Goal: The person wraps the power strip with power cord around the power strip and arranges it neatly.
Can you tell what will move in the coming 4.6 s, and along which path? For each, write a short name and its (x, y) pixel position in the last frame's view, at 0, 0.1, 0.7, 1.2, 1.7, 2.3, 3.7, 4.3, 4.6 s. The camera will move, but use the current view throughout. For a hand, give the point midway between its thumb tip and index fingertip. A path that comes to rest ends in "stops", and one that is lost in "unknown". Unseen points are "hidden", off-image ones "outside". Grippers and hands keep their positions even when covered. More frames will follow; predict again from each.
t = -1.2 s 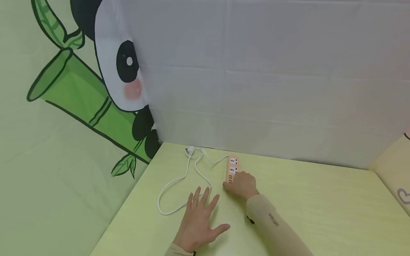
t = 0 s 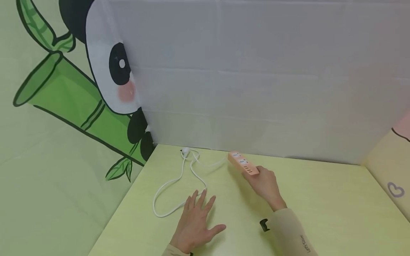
orange power strip with white cord: (243, 164) (247, 163) (265, 162) (278, 162) (279, 163) (278, 168) (280, 166) stops
left hand: (214, 209) (214, 209) (214, 205) (213, 192) (214, 179) (220, 182) (222, 189) (224, 188) (225, 187)
right hand: (242, 171) (245, 169) (266, 171) (282, 173) (285, 174) stops

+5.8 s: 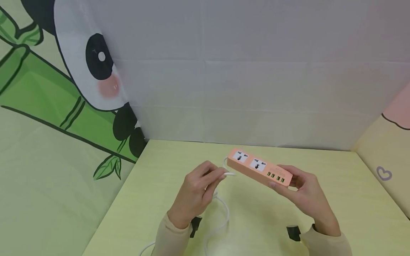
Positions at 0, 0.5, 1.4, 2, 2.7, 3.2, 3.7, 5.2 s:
orange power strip with white cord: (259, 168) (257, 174) (256, 185) (256, 190) (257, 194) (258, 193) (252, 190) (254, 175)
right hand: (266, 176) (265, 181) (266, 188) (267, 191) (269, 194) (269, 192) (262, 191) (261, 175)

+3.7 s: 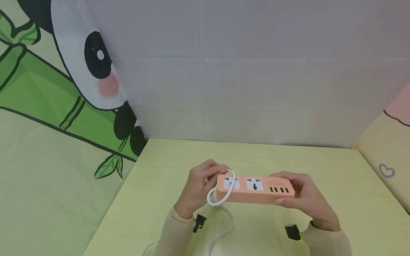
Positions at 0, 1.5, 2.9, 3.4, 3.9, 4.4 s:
orange power strip with white cord: (255, 188) (257, 173) (262, 157) (267, 154) (276, 149) (277, 147)
right hand: (265, 190) (264, 173) (269, 161) (274, 160) (283, 156) (285, 155)

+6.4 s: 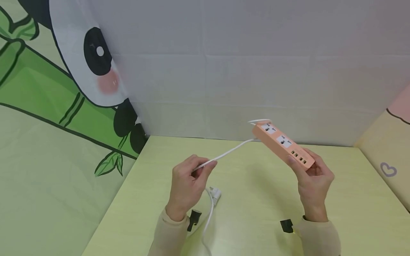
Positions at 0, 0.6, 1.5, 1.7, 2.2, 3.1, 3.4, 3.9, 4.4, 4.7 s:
orange power strip with white cord: (283, 145) (267, 154) (255, 175) (252, 180) (251, 193) (256, 197) (256, 197) (257, 194) (257, 192) (258, 189)
left hand: (209, 166) (208, 168) (203, 165) (205, 165) (208, 166) (219, 169) (221, 169) (222, 169) (226, 172) (227, 171)
right hand: (288, 153) (273, 160) (263, 176) (260, 180) (259, 189) (264, 190) (266, 190) (266, 188) (266, 187) (267, 184)

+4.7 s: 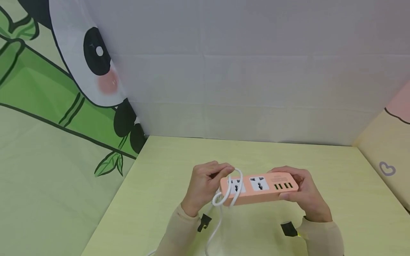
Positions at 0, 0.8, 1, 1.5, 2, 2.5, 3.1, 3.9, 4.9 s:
orange power strip with white cord: (259, 188) (266, 163) (266, 161) (267, 154) (280, 148) (275, 149) (272, 148) stops
left hand: (227, 171) (233, 172) (237, 170) (237, 171) (237, 176) (232, 173) (226, 164) (221, 158) (221, 163)
right hand: (268, 183) (273, 162) (273, 159) (277, 155) (287, 154) (284, 154) (279, 155) stops

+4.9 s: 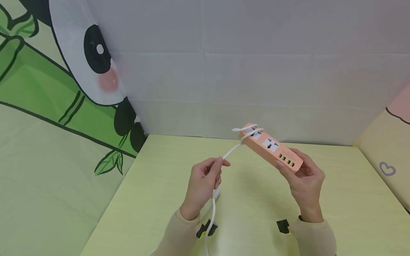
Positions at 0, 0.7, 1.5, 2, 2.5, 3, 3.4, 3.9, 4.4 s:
orange power strip with white cord: (270, 148) (269, 148) (280, 146) (267, 156) (257, 177) (256, 189) (254, 199) (255, 206) (256, 207)
left hand: (221, 163) (219, 163) (225, 164) (219, 166) (218, 171) (224, 174) (226, 180) (226, 185) (226, 188)
right hand: (276, 157) (275, 158) (287, 156) (274, 164) (266, 179) (264, 188) (263, 195) stops

